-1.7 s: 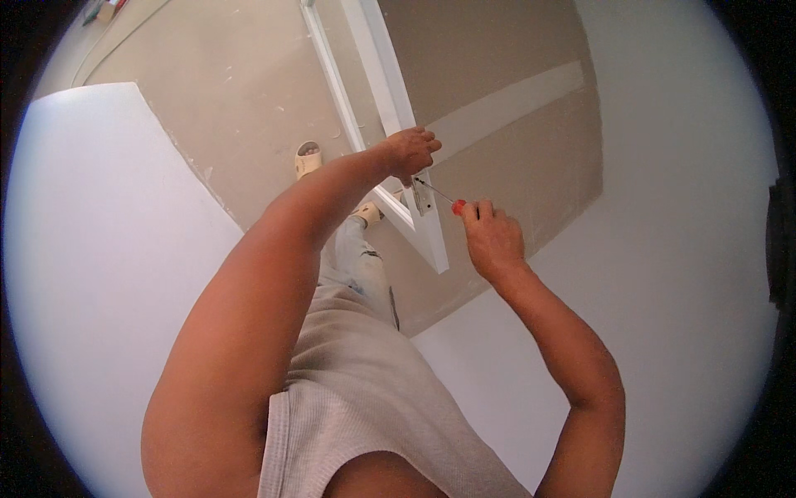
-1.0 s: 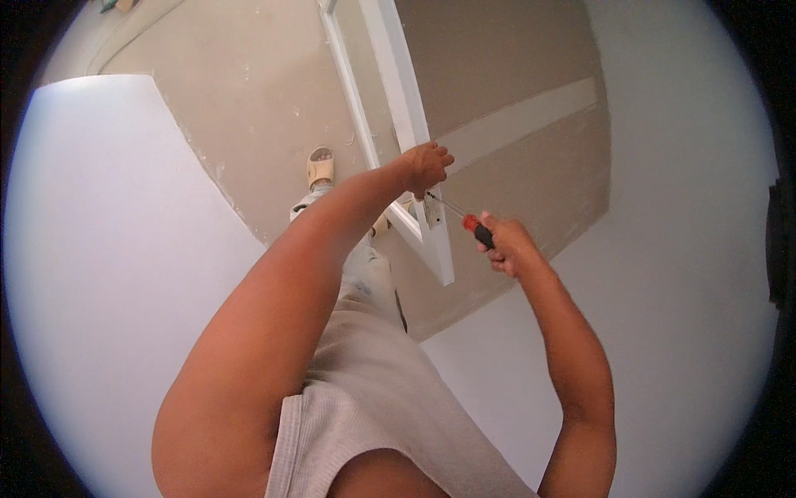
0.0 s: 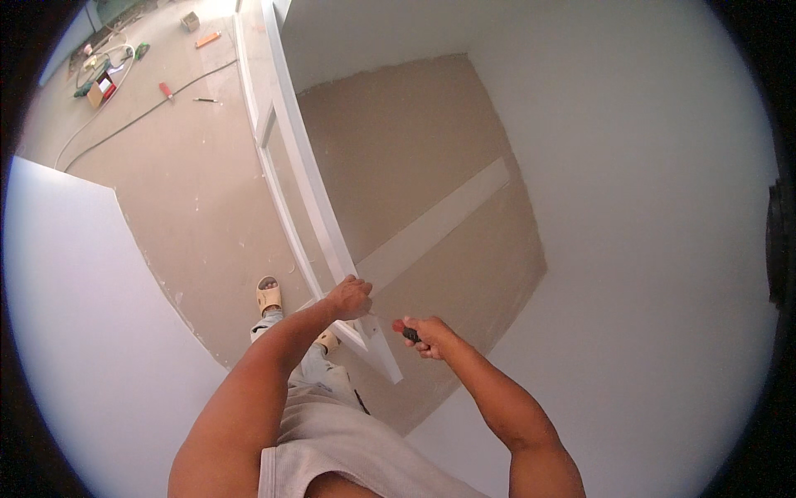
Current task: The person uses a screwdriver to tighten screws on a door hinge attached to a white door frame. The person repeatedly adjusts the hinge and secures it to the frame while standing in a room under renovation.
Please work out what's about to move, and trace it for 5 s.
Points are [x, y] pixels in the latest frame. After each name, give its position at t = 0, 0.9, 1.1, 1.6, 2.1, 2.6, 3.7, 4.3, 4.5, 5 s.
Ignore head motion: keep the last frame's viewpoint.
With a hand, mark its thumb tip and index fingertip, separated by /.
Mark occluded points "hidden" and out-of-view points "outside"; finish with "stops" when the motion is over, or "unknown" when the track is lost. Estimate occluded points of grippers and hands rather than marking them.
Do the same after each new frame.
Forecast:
right hand: [405, 327]/[408, 331] [399, 333]/[402, 332] [396, 333]/[400, 328] [398, 336]/[401, 329] [404, 335]/[409, 325] [395, 340]/[402, 329] [397, 339]/[402, 332] [397, 342]/[403, 332] [396, 346]/[401, 334] [398, 339]/[403, 329]

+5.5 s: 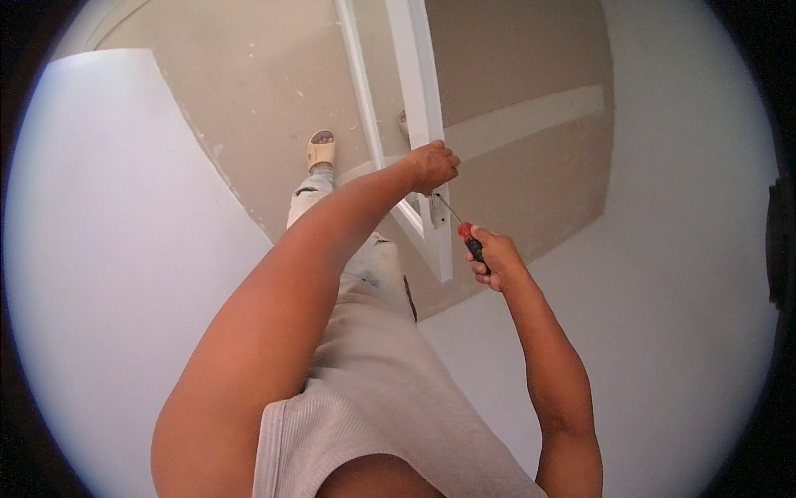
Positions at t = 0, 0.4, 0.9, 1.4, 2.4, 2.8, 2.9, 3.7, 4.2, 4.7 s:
red and black screwdriver: [465, 230] [465, 228] [469, 227] [464, 225] [436, 308] [455, 282] [453, 272] [458, 259] [459, 234] [456, 245]
left hand: [426, 193]/[444, 176] [427, 193]/[446, 177] [427, 194]/[447, 179] [425, 191]/[444, 177] [431, 208]/[437, 169] [428, 203]/[432, 161] [428, 201]/[433, 160] [428, 200]/[435, 161] [426, 208]/[434, 172] [428, 210]/[433, 179]
right hand: [474, 234]/[480, 232] [472, 242]/[478, 236] [471, 238]/[480, 228] [468, 226]/[471, 238] [439, 314]/[434, 314] [447, 296]/[459, 286] [447, 286]/[460, 276] [455, 274]/[466, 262] [458, 259]/[463, 252] [457, 249]/[459, 255]

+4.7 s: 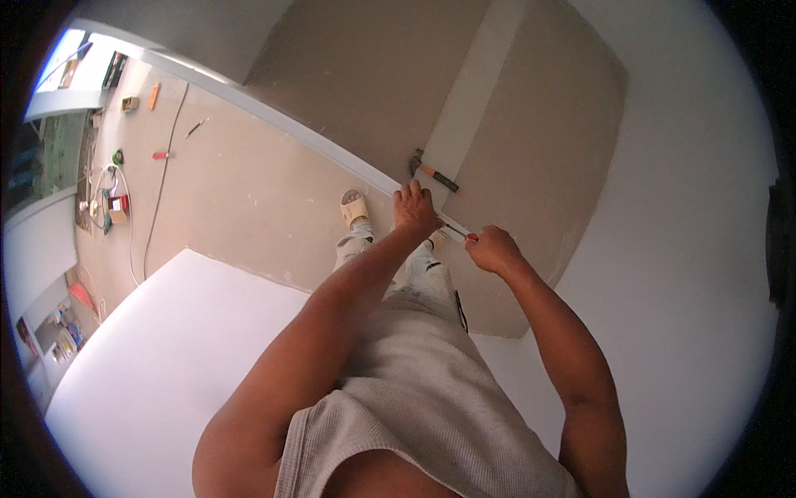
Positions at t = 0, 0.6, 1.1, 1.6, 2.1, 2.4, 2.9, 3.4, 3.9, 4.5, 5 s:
red and black screwdriver: [470, 238] [495, 249] [508, 275] [510, 277] [508, 276] [499, 266] [477, 255] [472, 252] [471, 251] [470, 238] [479, 220]
small dark screw: hidden hidden hidden hidden hidden [451, 236] [438, 222] [438, 222] [439, 223] [432, 226] hidden
left hand: [438, 223]/[423, 196] [404, 182]/[403, 178] [441, 246]/[444, 247] [450, 250]/[452, 249] [452, 251]/[452, 253] [444, 233]/[450, 235] [440, 226]/[449, 225] [440, 226]/[449, 225] [441, 227]/[450, 226] [444, 233]/[442, 234] [452, 217]/[450, 209]
right hand: [470, 242]/[482, 242] [504, 262]/[497, 257] [517, 286]/[510, 275] [519, 292]/[511, 275] [521, 285]/[515, 275] [509, 285]/[513, 263] [484, 276]/[489, 251] [479, 274]/[485, 248] [480, 273]/[484, 248] [480, 253]/[478, 237] [485, 227]/[489, 218]

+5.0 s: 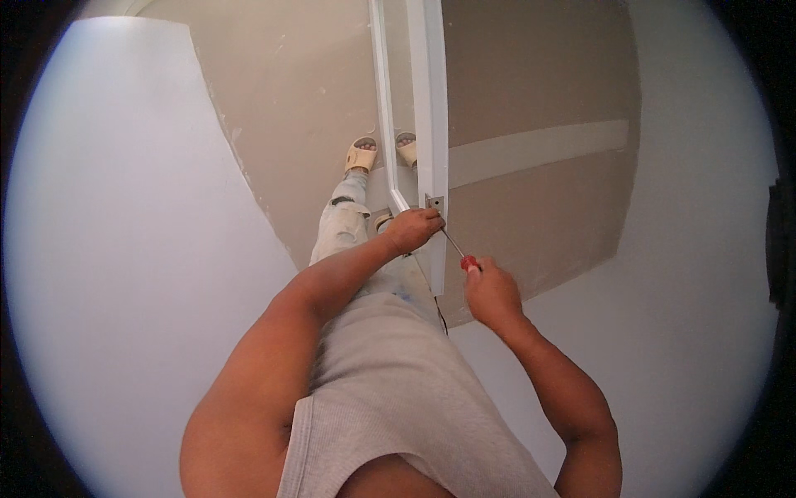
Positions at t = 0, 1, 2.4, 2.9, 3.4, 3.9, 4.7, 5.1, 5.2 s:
left hand: [435, 231]/[439, 224] [438, 231]/[439, 229] [435, 237]/[442, 231] [435, 236]/[441, 232] [438, 234]/[441, 228] [439, 231]/[444, 226] [458, 240]/[461, 254] stops
right hand: [469, 274]/[475, 269] [466, 282]/[479, 273] [468, 275]/[478, 277] [478, 283]/[480, 283] [468, 272]/[476, 271] [465, 277]/[470, 277] [464, 280]/[476, 270] [459, 289]/[474, 274] [470, 276]/[483, 262]

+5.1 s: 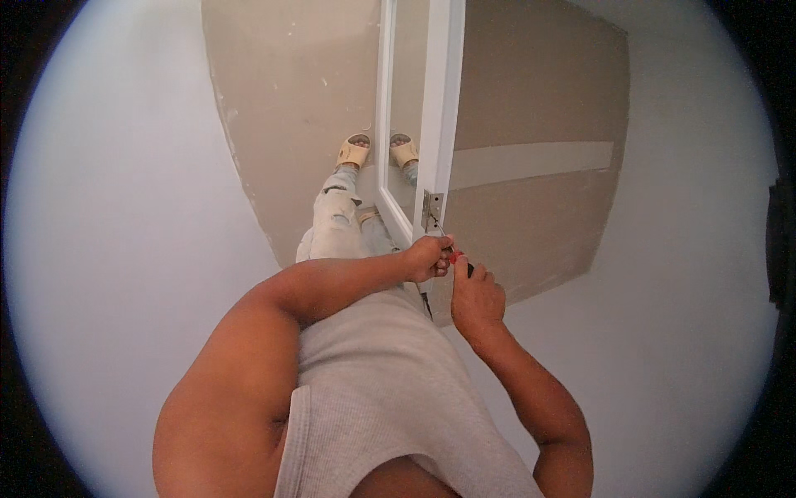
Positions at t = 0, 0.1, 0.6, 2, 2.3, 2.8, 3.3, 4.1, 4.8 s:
red and black screwdriver: [456, 256] [460, 256] [463, 256] [454, 254] [450, 250] [450, 247] [445, 247] [449, 198] [448, 217]
left hand: [451, 237]/[450, 249] [451, 237]/[454, 249] [453, 231]/[454, 245] [437, 191]/[415, 187] [438, 190]/[419, 184] [435, 188]/[417, 180] [432, 188]/[413, 180] [421, 202]/[424, 192] [424, 180]/[423, 174]
right hand: [455, 277]/[469, 263] [465, 265]/[475, 255] [469, 271]/[475, 263] [453, 268]/[461, 257] [456, 258]/[456, 253] [450, 256]/[447, 250] [450, 244]/[444, 247] [432, 206]/[447, 199] [453, 225]/[467, 211]

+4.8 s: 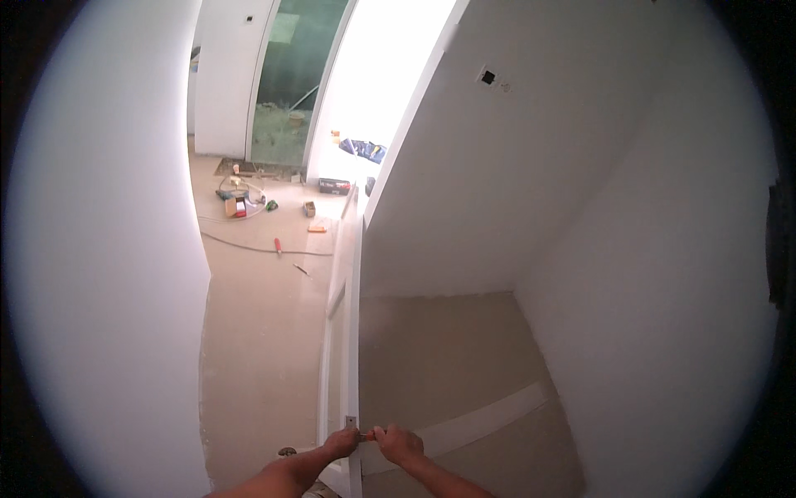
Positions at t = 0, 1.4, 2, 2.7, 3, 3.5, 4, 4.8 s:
red and black screwdriver: [369, 436] [387, 444] stops
left hand: [358, 437]/[358, 435] [371, 441]/[358, 441] [373, 444]/[361, 444] [373, 444]/[362, 446] [370, 444]/[358, 446] [368, 444]/[356, 446] [374, 446]/[361, 448] [376, 440]/[362, 445]
right hand: [373, 438]/[385, 433] [391, 451]/[396, 448] [390, 446]/[390, 435] [392, 453]/[392, 442] [391, 445]/[396, 446] [386, 445]/[392, 441] stops

